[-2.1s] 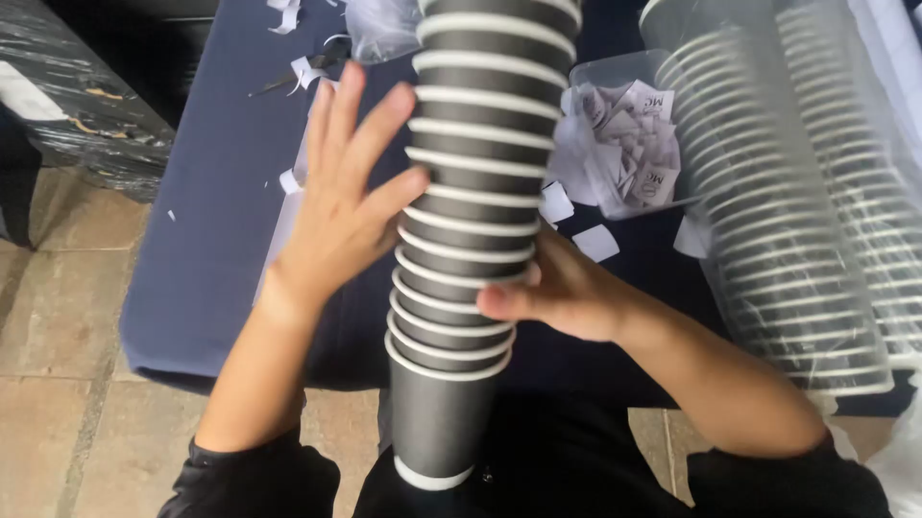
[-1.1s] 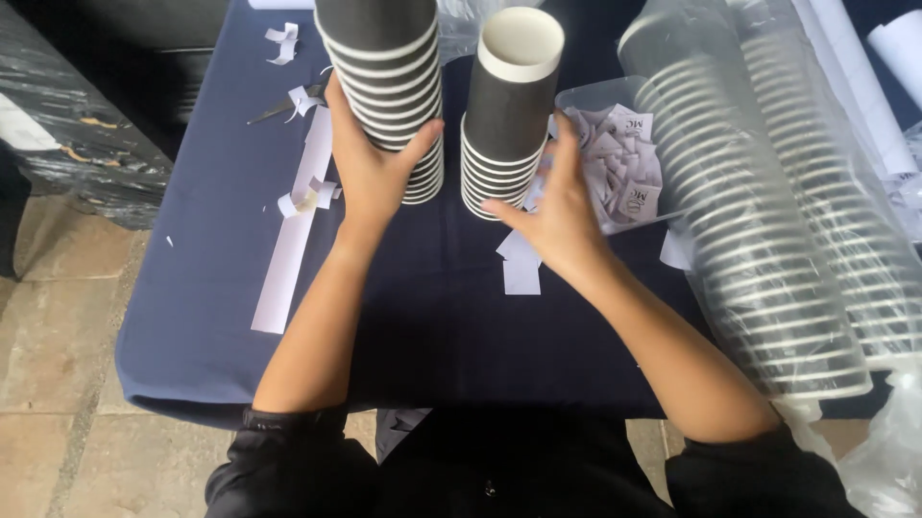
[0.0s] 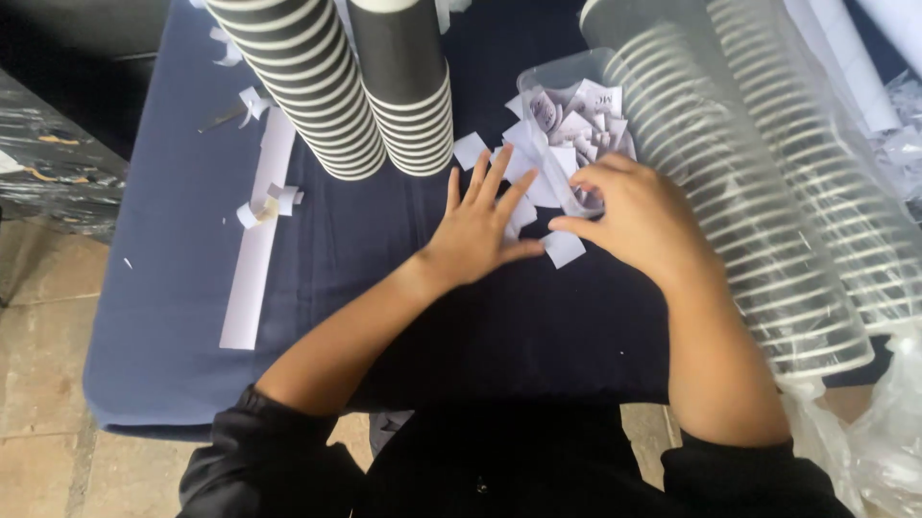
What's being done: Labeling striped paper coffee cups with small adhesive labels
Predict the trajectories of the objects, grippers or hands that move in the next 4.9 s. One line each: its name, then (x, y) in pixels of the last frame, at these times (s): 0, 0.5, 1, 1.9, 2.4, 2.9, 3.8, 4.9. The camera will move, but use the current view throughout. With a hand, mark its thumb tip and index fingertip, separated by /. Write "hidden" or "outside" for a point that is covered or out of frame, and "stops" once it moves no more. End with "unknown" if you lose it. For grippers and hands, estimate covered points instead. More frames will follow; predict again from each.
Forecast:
clear plastic tub of labels: (576, 127) (581, 102) (573, 114) (649, 102) (660, 105) (657, 110) (616, 80) (564, 150)
bunch of white backing paper squares: (519, 209) (507, 177) (478, 174) (537, 161) (537, 127) (559, 129) (516, 101) (511, 76)
left hand: (545, 252)/(534, 170) (503, 234)/(497, 169) (470, 186)/(470, 168) (582, 217)/(561, 148) (603, 183)/(538, 99) (608, 184)/(540, 85) (610, 149)/(609, 113) (532, 243)/(539, 205)
right hand: (559, 232)/(573, 187) (588, 180)/(588, 172) (580, 186)/(588, 184) (619, 144)/(628, 141) (624, 138)/(635, 136) (627, 141)/(631, 135) (611, 157)/(617, 153) (563, 185)/(576, 131)

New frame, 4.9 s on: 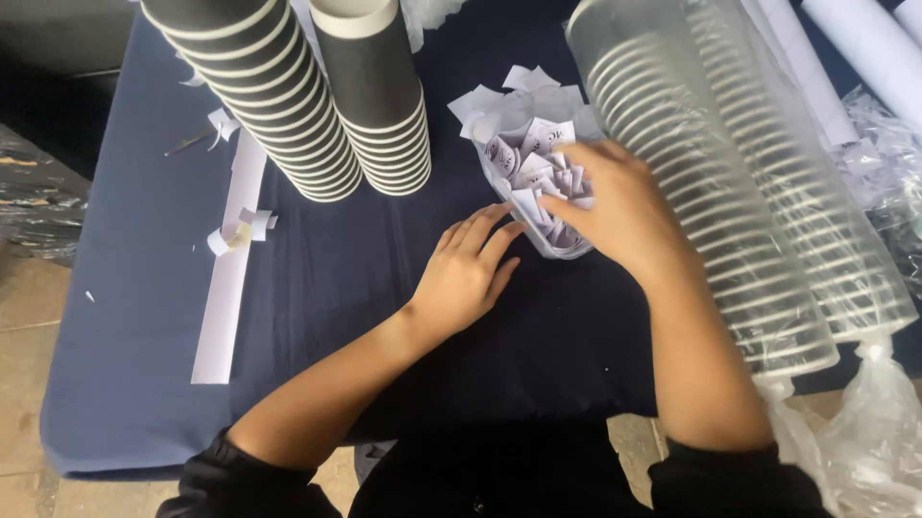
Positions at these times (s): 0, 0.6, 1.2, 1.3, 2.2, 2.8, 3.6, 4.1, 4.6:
short stack of black paper cups: (377, 95) (377, 95) (377, 95) (377, 95) (380, 99) (419, 196) (393, 130) (370, 121) (370, 121)
clear plastic tub of labels: (545, 173) (538, 153) (541, 142) stops
handful of white printed labels: hidden (538, 178) (537, 219) (503, 254) (484, 253) stops
single black paper cup: (367, 65) (367, 65) (367, 65) (367, 65) (368, 64) (460, 213) (402, 214) stops
left hand: (514, 261)/(521, 224) (514, 266)/(522, 235) (448, 200)/(472, 173) (401, 179)/(408, 154) (413, 186)/(351, 137) (427, 199)/(399, 155) (443, 220)/(370, 137) (424, 246)/(377, 210) (458, 246)/(453, 243)
right hand: (544, 204)/(555, 151) (532, 200)/(520, 169) (527, 205)/(512, 166) (494, 244)/(471, 215) (364, 119)/(408, 24) (491, 143)/(450, 125) (498, 215)/(477, 202) (483, 219)/(464, 219) (505, 191)/(497, 194)

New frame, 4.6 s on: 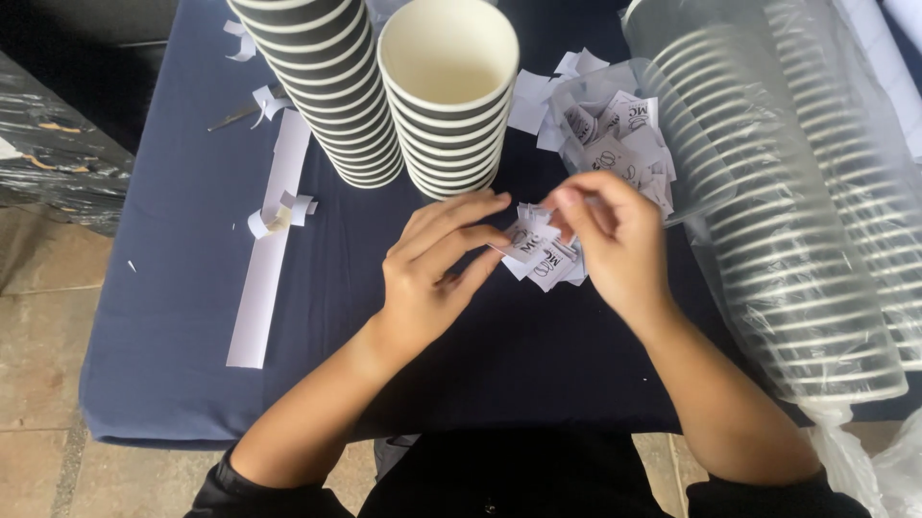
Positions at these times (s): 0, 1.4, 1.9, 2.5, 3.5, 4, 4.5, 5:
short stack of black paper cups: (451, 101) (451, 101) (451, 101) (451, 101) (444, 124) (461, 134) (471, 163) (458, 150)
white MC logo label: (529, 237) (503, 212) (500, 211) (531, 204) (529, 199) (540, 221) (562, 200) (585, 188)
single black paper cup: (453, 211) (453, 211) (453, 211) hidden (447, 217) (474, 232) (483, 291) (485, 266)
left hand: (514, 247)/(509, 244) (508, 245)/(513, 242) (507, 242)/(512, 238) (478, 223)/(476, 226) (485, 205)/(400, 136) (494, 221)/(480, 184) (468, 287)/(479, 201) (480, 253)/(489, 188)
right hand: (561, 192)/(552, 194) (520, 242)/(521, 236) (522, 241)/(520, 235) (563, 203)/(559, 203) (555, 197)/(558, 195) (560, 202)/(559, 210) (537, 212)/(584, 164) (600, 191)/(611, 189)

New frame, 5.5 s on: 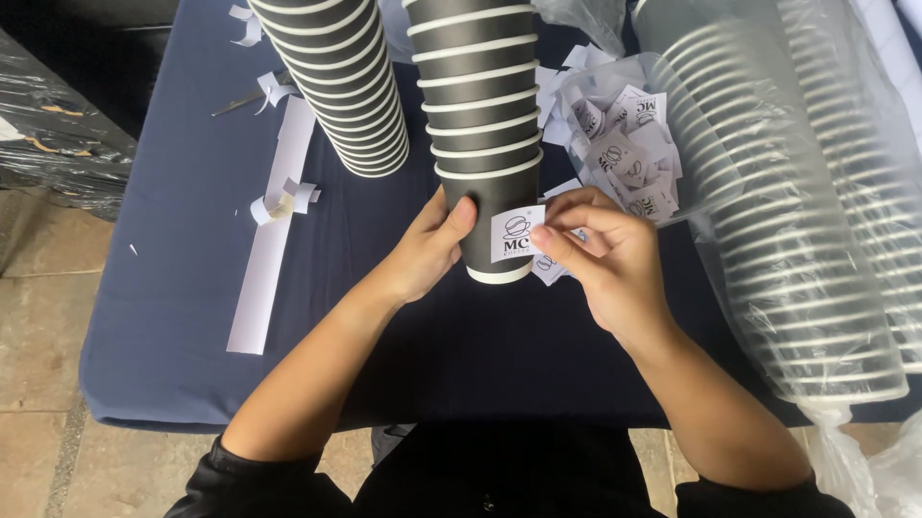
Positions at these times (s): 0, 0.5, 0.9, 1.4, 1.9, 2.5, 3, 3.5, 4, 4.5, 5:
short stack of black paper cups: (483, 122) (485, 126) (515, 138) (495, 132) (478, 132) (607, 156) (755, 222) (534, 278) (552, 187) (502, 133) (470, 98)
white MC logo label: (517, 233) (514, 231) (532, 253) (537, 248) (495, 247) (518, 305) (539, 359) (365, 109) hidden hidden hidden
single black paper cup: (493, 227) (496, 230) (514, 253) (513, 252) (497, 246) (494, 237) (519, 323) (343, 144) (575, 119) (513, 88) (475, 40)
left hand: (478, 193)/(500, 168) (479, 197)/(502, 166) (501, 223)/(524, 187) (487, 219)/(511, 173) (447, 204)/(511, 178) (543, 272)/(512, 168) (535, 357)/(567, 296) (365, 203)/(331, 144) (489, 328)/(467, 138) (509, 227)/(461, 142) (494, 199)/(433, 119)
right hand: (537, 230)/(541, 238) (531, 229)/(537, 232) (516, 233)/(566, 224) (525, 228)/(569, 206) (544, 244)/(560, 210) (536, 258)/(567, 159) (727, 242)/(710, 109) (571, 357)/(524, 250) (535, 314)/(537, 187) (550, 198)/(551, 160) (518, 251)/(516, 247)

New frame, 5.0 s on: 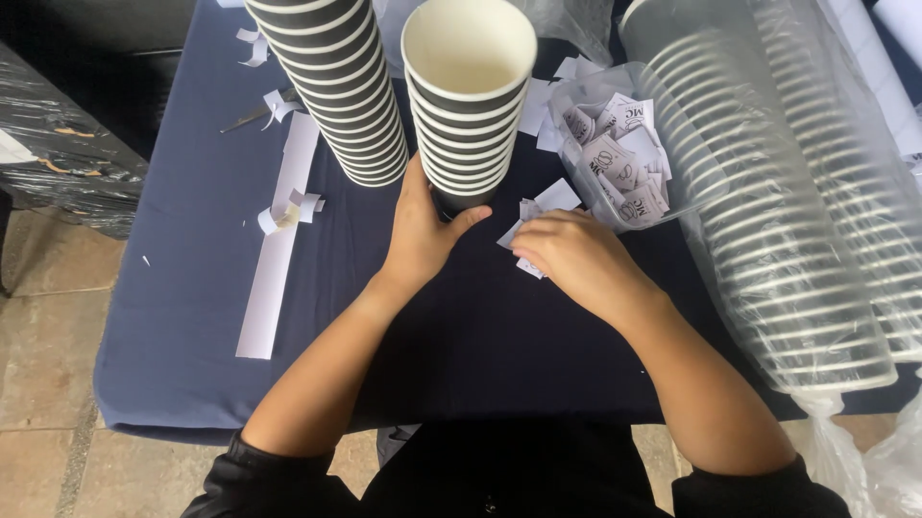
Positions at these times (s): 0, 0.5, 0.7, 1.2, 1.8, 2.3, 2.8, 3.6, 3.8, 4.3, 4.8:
white MC logo label: hidden (537, 221) (535, 234) (505, 203) (502, 204) (505, 203) (501, 203) (501, 201) (499, 200) (513, 208) (515, 212)
left hand: (491, 204)/(431, 129) (483, 221)/(509, 214) (507, 240)/(522, 236) (510, 238)/(512, 227) (507, 236)/(509, 233) (511, 236)/(513, 233) (505, 236)/(509, 234) (509, 234)/(510, 233) (508, 233)/(509, 232) (513, 242)/(505, 230) (492, 240)/(485, 228)
right hand: (515, 253)/(514, 250) (551, 204)/(535, 189) (540, 213)/(534, 189) (516, 234)/(510, 224) (512, 233)/(510, 229) (515, 233)/(518, 227) (515, 234)/(513, 230) (513, 234)/(514, 229) (515, 236)/(516, 230) (529, 224)/(527, 222) (549, 223)/(551, 208)

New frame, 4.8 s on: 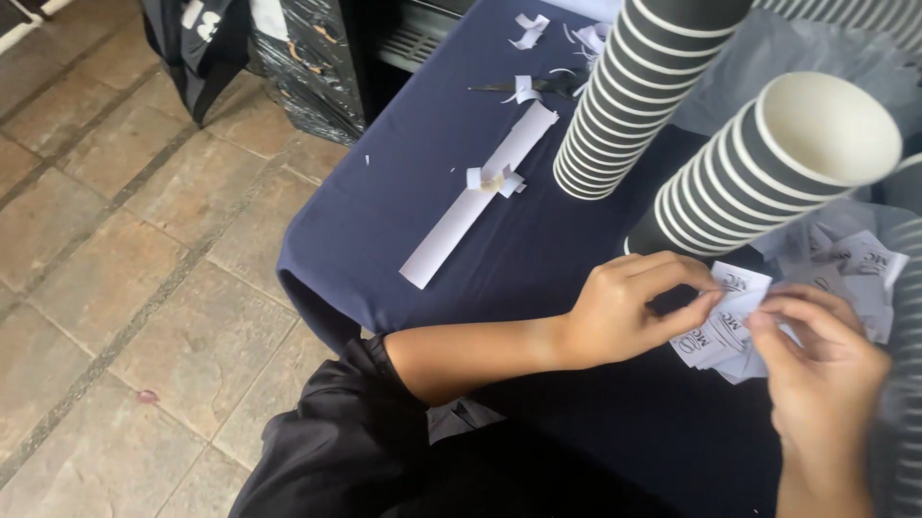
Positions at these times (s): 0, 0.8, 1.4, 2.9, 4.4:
short stack of black paper cups: (756, 173) (756, 173) (764, 178) (741, 196) (740, 200)
white MC logo label: (738, 289) (735, 310) (797, 312) (713, 291) (710, 304)
left hand: (718, 303)/(715, 289) (683, 262)/(684, 264) (682, 253)/(652, 232) (725, 236)/(733, 227) (695, 249)/(730, 234)
right hand: (751, 316)/(764, 304) (704, 295)/(728, 297) (793, 294)/(795, 301) (745, 291)/(739, 287) (739, 300)/(780, 283)

